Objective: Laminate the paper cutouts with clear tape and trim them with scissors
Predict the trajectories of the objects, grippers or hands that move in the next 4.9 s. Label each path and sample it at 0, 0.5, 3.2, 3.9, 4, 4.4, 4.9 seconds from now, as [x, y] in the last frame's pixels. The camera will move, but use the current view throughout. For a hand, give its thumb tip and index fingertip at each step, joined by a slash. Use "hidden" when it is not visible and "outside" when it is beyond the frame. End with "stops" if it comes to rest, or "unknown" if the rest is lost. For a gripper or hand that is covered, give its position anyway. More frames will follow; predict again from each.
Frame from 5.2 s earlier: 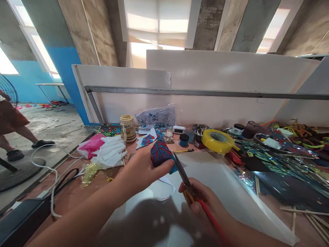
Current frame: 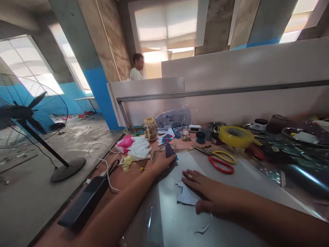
blue and red patterned paper cutout: [170, 152] [171, 154] [172, 155] [173, 145] [176, 142] [184, 153] [203, 136]
white paper scrap: [187, 195] [196, 245] hidden hidden hidden hidden hidden
left hand: [176, 157]/[175, 156] [176, 157]/[175, 156] [177, 158]/[175, 157] [181, 148]/[178, 154] [184, 148]/[181, 155] [185, 146]/[184, 153] [170, 153]/[170, 147]
right hand: [196, 214]/[184, 180] outside/[191, 223] [197, 187]/[187, 182] [187, 146]/[183, 145] [185, 146]/[185, 148] [191, 152]/[192, 155] [203, 136]/[200, 140]

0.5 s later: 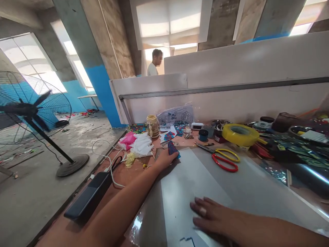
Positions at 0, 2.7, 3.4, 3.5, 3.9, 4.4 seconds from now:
blue and red patterned paper cutout: [173, 150] [174, 151] [176, 141] [178, 138] [187, 148] [206, 131]
left hand: [178, 153]/[176, 152] [179, 154]/[176, 153] [184, 143]/[180, 150] [187, 143]/[183, 150] [188, 141]/[187, 149] [172, 149]/[172, 143]
right hand: outside/[193, 216] [198, 182]/[188, 177] [190, 141]/[186, 140] [188, 141]/[188, 143] [194, 147]/[194, 151] [207, 132]/[203, 136]

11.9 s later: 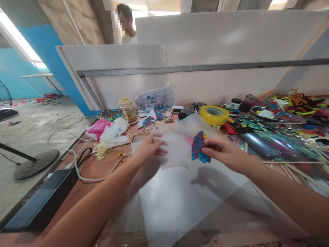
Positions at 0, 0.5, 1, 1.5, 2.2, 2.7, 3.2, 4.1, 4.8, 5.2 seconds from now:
blue and red patterned paper cutout: [199, 148] [182, 157] [182, 156] [177, 160] [172, 162] [170, 162] [171, 163] [169, 163] [171, 163] [169, 162]
translucent sheet with a cut-out hole: [188, 168] [193, 177] [193, 170] [194, 179] stops
left hand: [164, 141]/[162, 137] [166, 151]/[165, 149] [165, 143]/[164, 148] [165, 145]/[168, 151] [168, 156]/[171, 150] [169, 156]/[171, 150] [168, 155]/[171, 150] [167, 154]/[171, 151] [170, 154]/[171, 152] [168, 153]/[169, 155]
right hand: [197, 153]/[196, 155] [183, 160]/[187, 161] [181, 154]/[184, 155] [180, 157]/[178, 153] [183, 160]/[178, 162] [184, 168]/[178, 171] [186, 166]/[179, 168] [186, 167]/[179, 169] [185, 165]/[179, 168] [185, 164]/[179, 165]

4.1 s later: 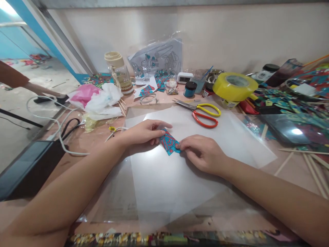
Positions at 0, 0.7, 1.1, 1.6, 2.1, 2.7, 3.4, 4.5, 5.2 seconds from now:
thin roll of clear tape: [149, 99] [149, 99] [149, 99] [149, 99] [149, 99] [161, 94] hidden [184, 135] [175, 123]
patterned cutout on white backing paper: [147, 90] [147, 90] [147, 90] [147, 90] [147, 90] [160, 74] [158, 82] stops
left hand: [167, 133]/[172, 129] [170, 133]/[173, 130] [168, 132]/[170, 134] [162, 134]/[164, 126] [163, 134]/[164, 125] [162, 134]/[164, 125] [179, 130]/[178, 110] [179, 138]/[188, 115] [172, 124]/[174, 92]
right hand: [188, 149]/[179, 151] [188, 148]/[180, 149] [189, 148]/[180, 147] [263, 138]/[242, 143] [191, 124]/[186, 121] [154, 88]/[156, 82] [190, 127]/[183, 126] [194, 121]/[183, 128] [207, 121]/[201, 109]

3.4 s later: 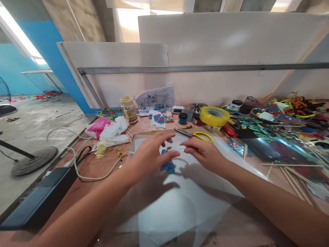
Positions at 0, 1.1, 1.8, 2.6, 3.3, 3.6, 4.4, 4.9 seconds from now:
scissors with red and yellow handles: [195, 136] [195, 136] [194, 138] [197, 143] [192, 143] [191, 145] [191, 144] [195, 137]
thin roll of clear tape: hidden [181, 154] [174, 145] [163, 129] [165, 134] [163, 135] [159, 134] [144, 136]
left hand: [177, 150]/[175, 136] [177, 156]/[182, 140] [172, 146]/[172, 126] [162, 138]/[165, 118] [163, 142]/[173, 126] [165, 143]/[173, 123] [157, 138]/[166, 120] [163, 143]/[169, 134]
right hand: [184, 148]/[179, 148] [187, 144]/[180, 150] [199, 143]/[193, 134] [188, 147]/[188, 139] [187, 153]/[188, 140] [187, 153]/[186, 141] [193, 147]/[188, 138] [195, 140]/[191, 139]

